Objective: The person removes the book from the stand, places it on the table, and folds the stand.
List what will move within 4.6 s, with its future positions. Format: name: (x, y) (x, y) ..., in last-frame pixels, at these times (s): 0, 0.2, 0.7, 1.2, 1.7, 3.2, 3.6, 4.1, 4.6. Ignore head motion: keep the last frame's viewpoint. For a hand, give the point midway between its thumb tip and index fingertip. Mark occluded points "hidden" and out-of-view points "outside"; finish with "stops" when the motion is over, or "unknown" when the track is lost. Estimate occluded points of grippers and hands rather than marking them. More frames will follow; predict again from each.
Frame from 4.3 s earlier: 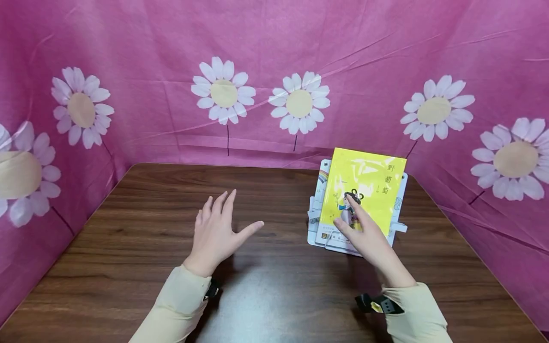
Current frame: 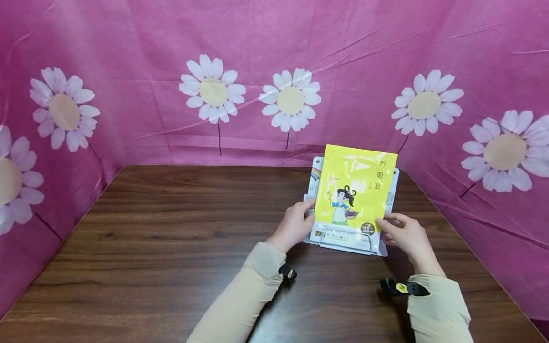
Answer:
yellow paperback book: (353, 196) (354, 196) (352, 194) (349, 190) (351, 181) (321, 185) (309, 189) (294, 192) (279, 195)
left hand: (322, 208) (321, 208) (321, 208) (319, 205) (316, 197) (287, 200) (278, 202) (264, 204) (248, 206)
right hand: (389, 221) (389, 221) (387, 220) (383, 213) (381, 205) (359, 208) (351, 206) (339, 213) (323, 216)

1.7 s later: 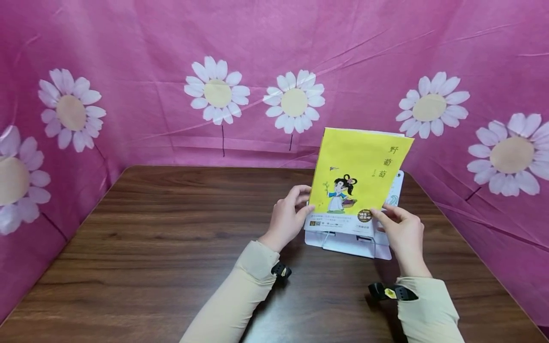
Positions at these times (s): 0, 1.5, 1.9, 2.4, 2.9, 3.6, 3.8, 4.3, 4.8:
yellow paperback book: (355, 183) (325, 186) (313, 190) (298, 194) (283, 197) (262, 199) (256, 199) (241, 199) (232, 202)
left hand: (319, 198) (291, 202) (282, 204) (268, 205) (251, 207) (231, 209) (226, 209) (211, 209) (203, 212)
right hand: (385, 207) (363, 211) (355, 208) (343, 215) (326, 218) (304, 219) (298, 218) (281, 217) (269, 218)

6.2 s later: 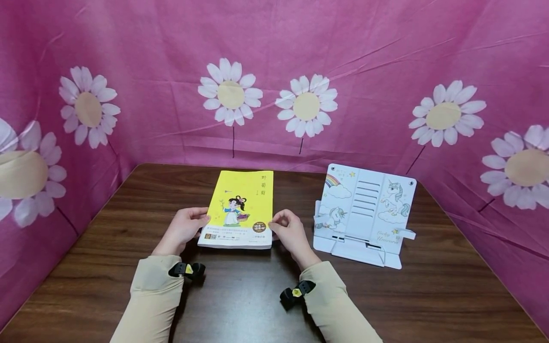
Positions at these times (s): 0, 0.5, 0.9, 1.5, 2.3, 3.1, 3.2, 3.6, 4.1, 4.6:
left hand: (212, 216) (212, 217) (212, 219) (212, 220) (212, 220) (210, 216) (210, 215) (211, 210) (212, 204) (222, 201)
right hand: (275, 225) (274, 226) (274, 227) (274, 228) (274, 229) (276, 225) (278, 224) (281, 218) (283, 215) (292, 213)

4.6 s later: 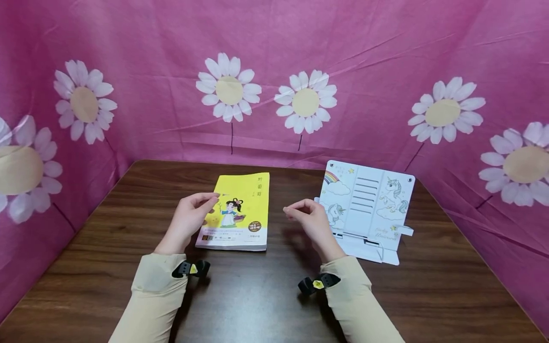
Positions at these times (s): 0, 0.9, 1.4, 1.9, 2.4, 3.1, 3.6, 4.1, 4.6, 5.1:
left hand: (220, 198) (259, 199) (280, 203) (305, 210) (321, 223) (333, 227) (332, 225) unknown
right hand: (291, 210) (337, 205) (375, 211) (402, 217) (422, 220) (430, 225) (433, 226) (433, 225) (434, 229) (430, 229)

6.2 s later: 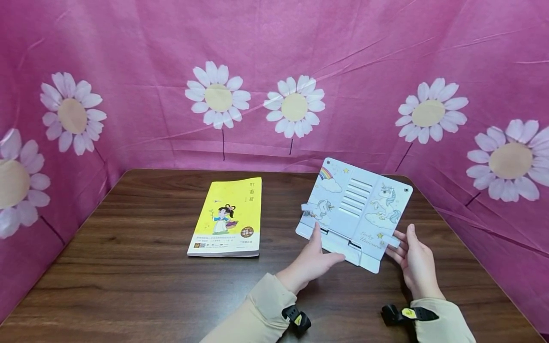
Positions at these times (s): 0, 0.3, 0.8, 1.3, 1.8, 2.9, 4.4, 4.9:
left hand: (337, 239) (337, 237) (332, 229) (323, 221) (317, 217) unknown
right hand: (412, 230) (411, 230) (404, 231) (392, 232) (383, 233) (387, 231) (372, 237) (364, 241)

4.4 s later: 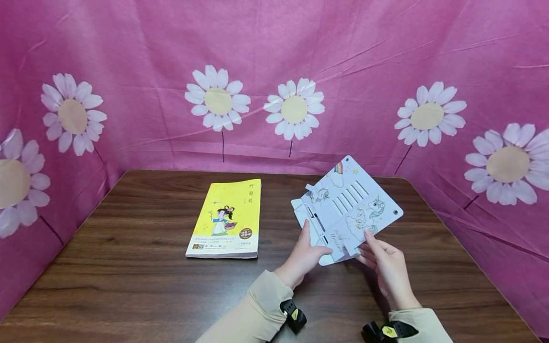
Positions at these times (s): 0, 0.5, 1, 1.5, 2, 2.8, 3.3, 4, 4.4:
right hand: (370, 239) (362, 243) (362, 244) (359, 244) (353, 245) (339, 247) stops

